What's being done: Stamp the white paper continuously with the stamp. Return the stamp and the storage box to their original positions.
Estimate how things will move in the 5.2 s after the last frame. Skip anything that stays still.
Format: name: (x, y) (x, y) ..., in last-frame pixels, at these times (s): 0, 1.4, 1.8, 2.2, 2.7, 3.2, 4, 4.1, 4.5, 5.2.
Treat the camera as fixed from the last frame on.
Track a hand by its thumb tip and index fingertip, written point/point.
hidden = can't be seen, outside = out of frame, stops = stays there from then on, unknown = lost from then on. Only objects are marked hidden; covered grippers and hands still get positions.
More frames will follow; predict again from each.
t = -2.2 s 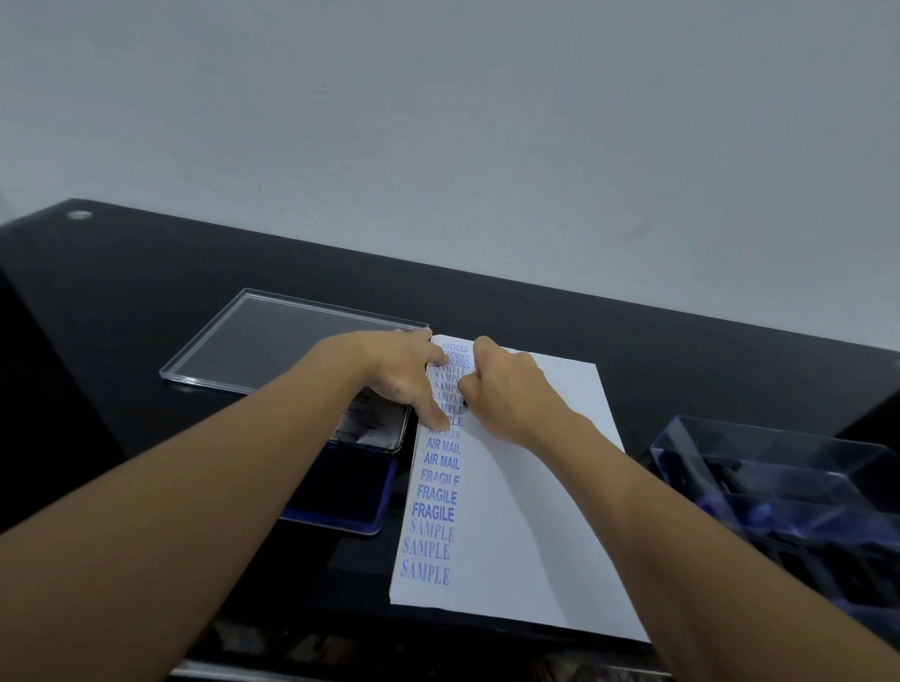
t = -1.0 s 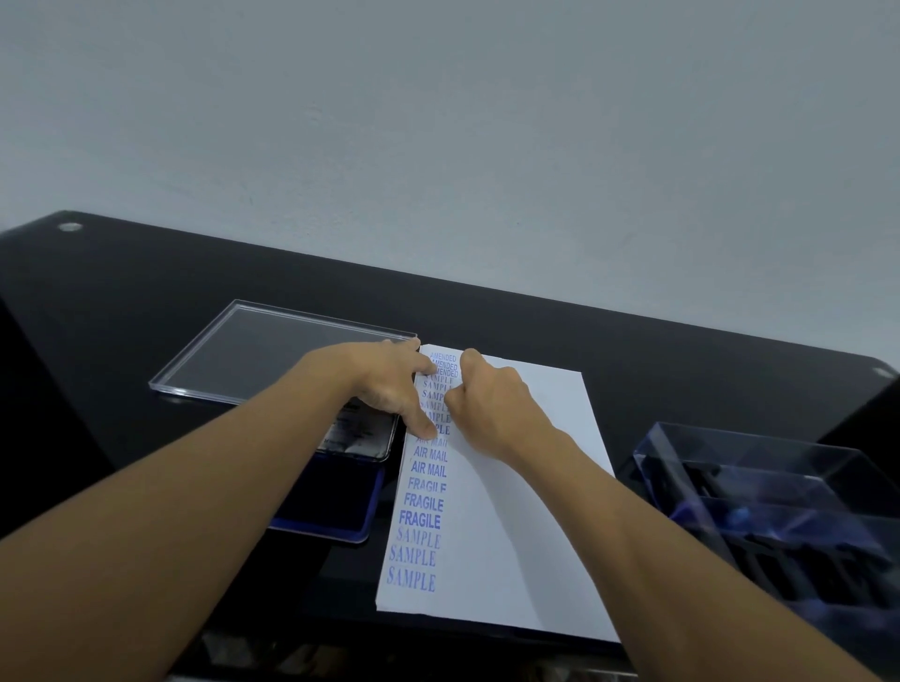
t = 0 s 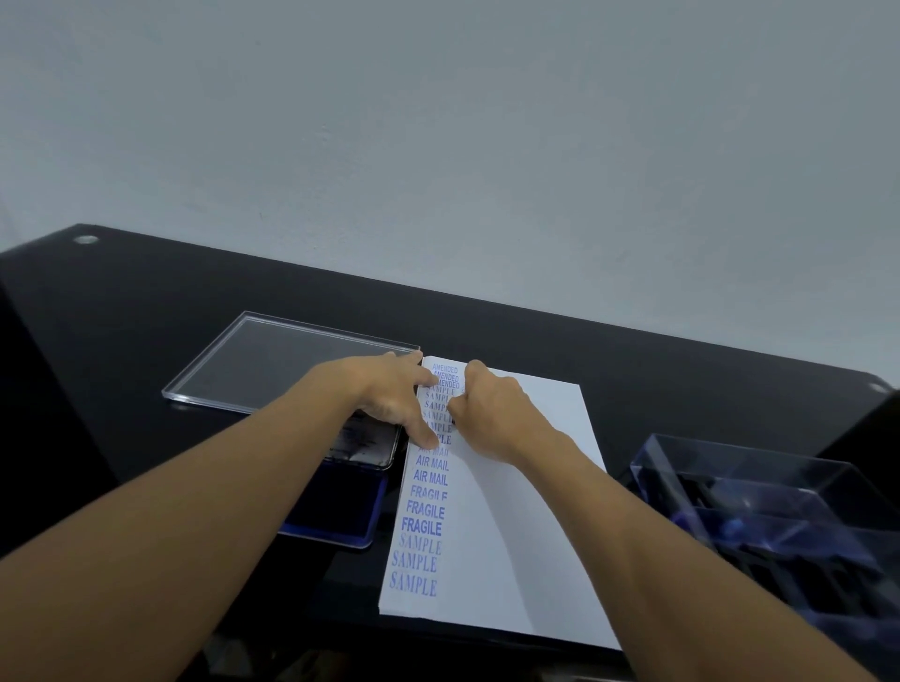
blue-handled rubber stamp: hidden (634, 387) (645, 454) (808, 498) (794, 491) hidden hidden hidden hidden hidden
left hand: (437, 441)/(435, 371) (371, 357)/(373, 324) (457, 407)/(454, 361) (659, 480)/(642, 427) (734, 519)/(699, 458) (726, 515)/(697, 456) (666, 461)/(644, 422) (598, 441)/(586, 412) (296, 392)/(308, 411) (223, 393)/(247, 414)
right hand: (452, 393)/(464, 394) (632, 376)/(620, 385) (672, 425)/(649, 440) (801, 483)/(803, 501) (783, 478)/(801, 487) (764, 478)/(763, 476) (771, 480)/(747, 477) (717, 468)/(697, 466) (464, 444)/(446, 458) (442, 430)/(419, 437)

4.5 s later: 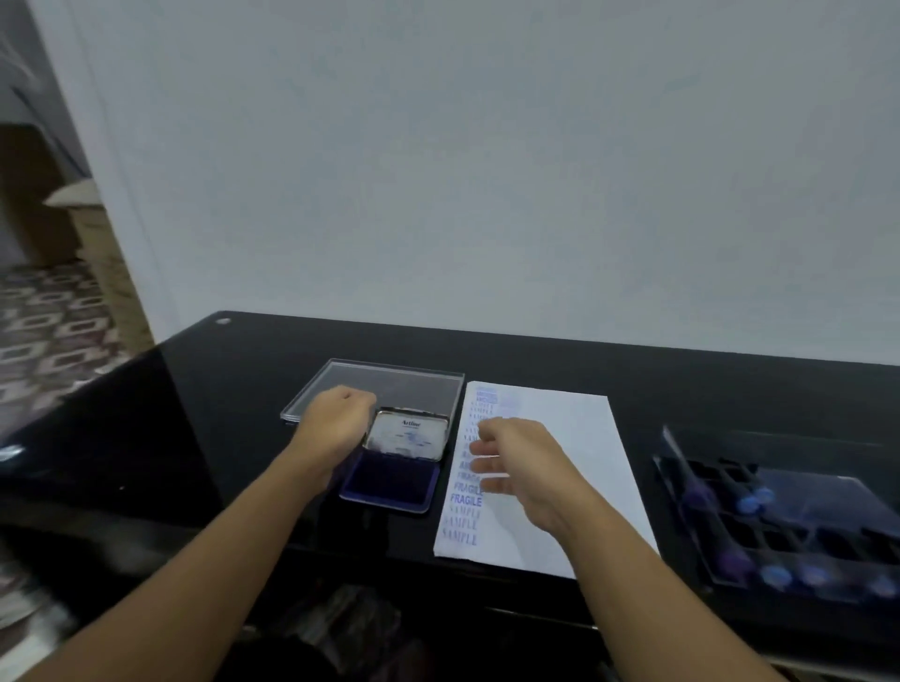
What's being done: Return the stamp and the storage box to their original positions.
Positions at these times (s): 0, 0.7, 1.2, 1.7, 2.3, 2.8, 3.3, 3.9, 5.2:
Artline ink pad: (398, 460) (398, 460) (390, 481) (408, 453) (630, 464) (847, 466) (849, 464) (828, 495) (822, 498)
left hand: (366, 399)/(375, 412) (319, 404)/(335, 420) (354, 435)/(354, 445) (374, 421)/(382, 431) (603, 430)/(604, 442) (832, 439)/(822, 442) (849, 444)/(846, 445) (854, 452)/(853, 463) (417, 358)/(422, 366)
right hand: (486, 428)/(474, 440) (471, 422)/(455, 428) (442, 437)/(435, 450) (457, 420)/(446, 432) (684, 446)/(689, 470) outside/(898, 466) outside outside (529, 391)/(518, 396)

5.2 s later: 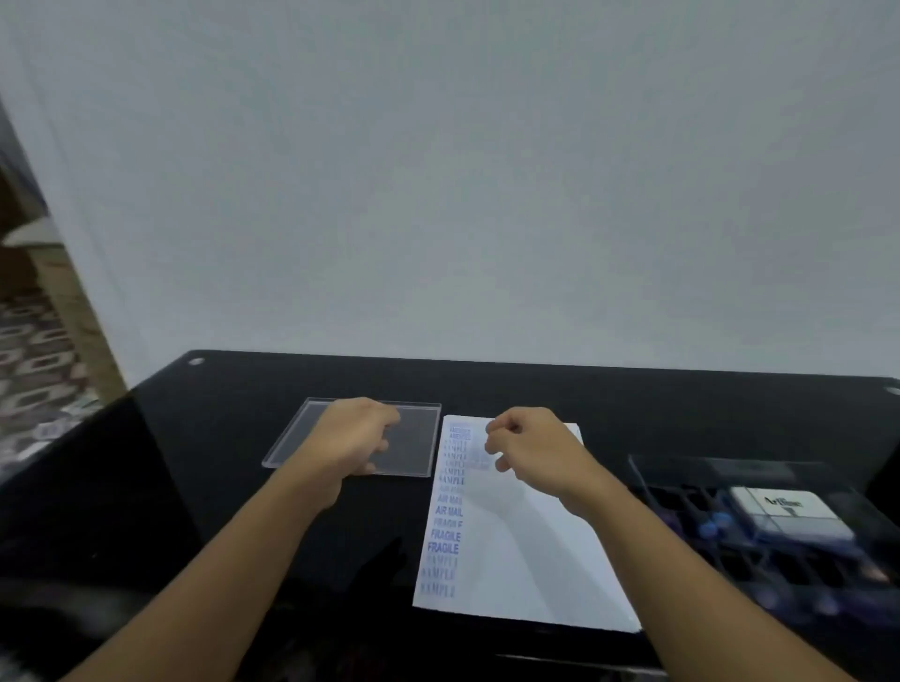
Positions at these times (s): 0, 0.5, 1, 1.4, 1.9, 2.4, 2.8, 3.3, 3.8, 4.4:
clear plastic lid: (382, 439) (382, 439) (360, 437) (369, 420) (409, 381) (425, 418) (449, 442) (618, 468) (763, 501) (762, 515)
left hand: (390, 410)/(396, 416) (301, 415)/(305, 425) (299, 420)/(297, 437) (297, 399)/(301, 407) (294, 377)/(314, 380) (327, 420)/(323, 415) (356, 444)/(358, 433) (518, 457)/(515, 449) (656, 490)/(661, 481) (666, 505)/(674, 497)
right hand: (499, 436)/(489, 441) (437, 436)/(435, 443) (429, 428)/(429, 430) (443, 418)/(443, 428) (513, 396)/(501, 401) (527, 433)/(522, 434) (558, 443)/(549, 439) (741, 463)/(722, 456) outside/(872, 507) outside/(878, 519)

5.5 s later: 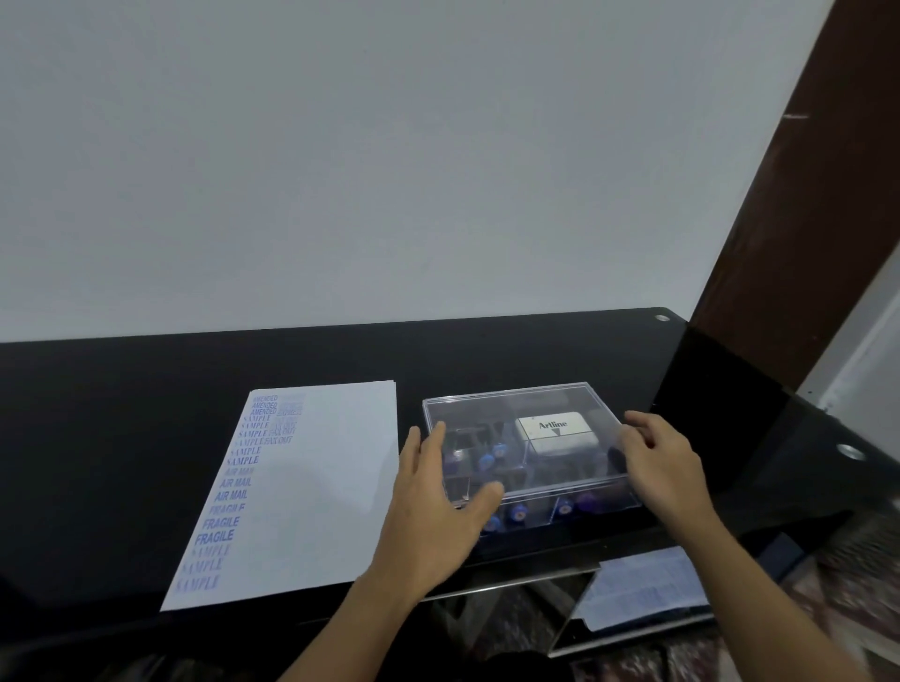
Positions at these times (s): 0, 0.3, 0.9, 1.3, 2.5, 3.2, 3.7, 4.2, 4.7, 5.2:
clear plastic lid: (527, 442) (527, 443) (517, 424) (489, 372) (449, 310) stops
clear plastic storage box: (533, 474) (533, 475) (520, 455) (490, 396) (451, 332) stops
left hand: (499, 481)/(444, 415) (503, 506)/(451, 431) (484, 480)/(445, 415) (450, 413)/(423, 365) (421, 342)/(400, 308) (418, 343)/(390, 303) (357, 345)/(336, 325) (218, 464)/(193, 454) (197, 538)/(169, 571) (199, 603)/(203, 538)
right hand: (626, 426)/(628, 409) (629, 439)/(625, 422) (618, 428)/(612, 411) (570, 378)/(566, 365) (514, 312)/(515, 306) (510, 305)/(517, 302) (513, 354)/(516, 350) (432, 444)/(426, 448) (397, 511)/(413, 516) (370, 564)/(382, 497)

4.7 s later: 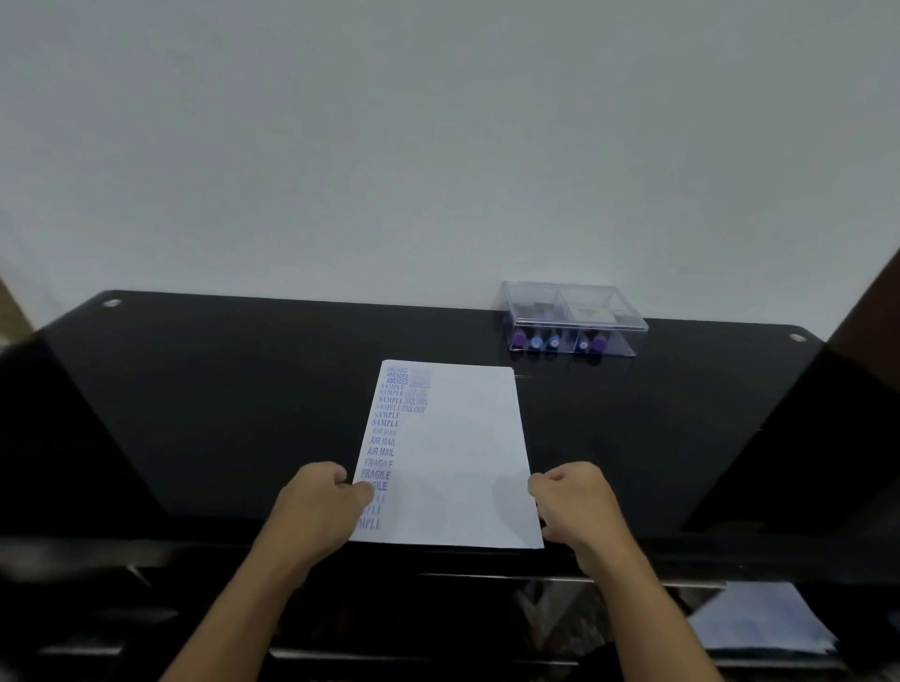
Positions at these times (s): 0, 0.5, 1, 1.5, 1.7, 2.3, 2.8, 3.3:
stamped white paper: (447, 446) (447, 446) (446, 446) (440, 417) (441, 395) (446, 353) stops
left hand: (364, 484)/(345, 507) (372, 539)/(371, 485) (367, 525)/(365, 482) (367, 481)/(365, 445) (370, 452)/(367, 420) (388, 391)/(382, 371) (390, 391)/(383, 370) (419, 414)/(395, 381)
right hand: (541, 492)/(562, 499) (514, 536)/(521, 477) (515, 530)/(515, 490) (506, 481)/(507, 455) (504, 451)/(505, 432) (503, 399)/(509, 394) (502, 399)/(508, 390) (467, 416)/(484, 388)

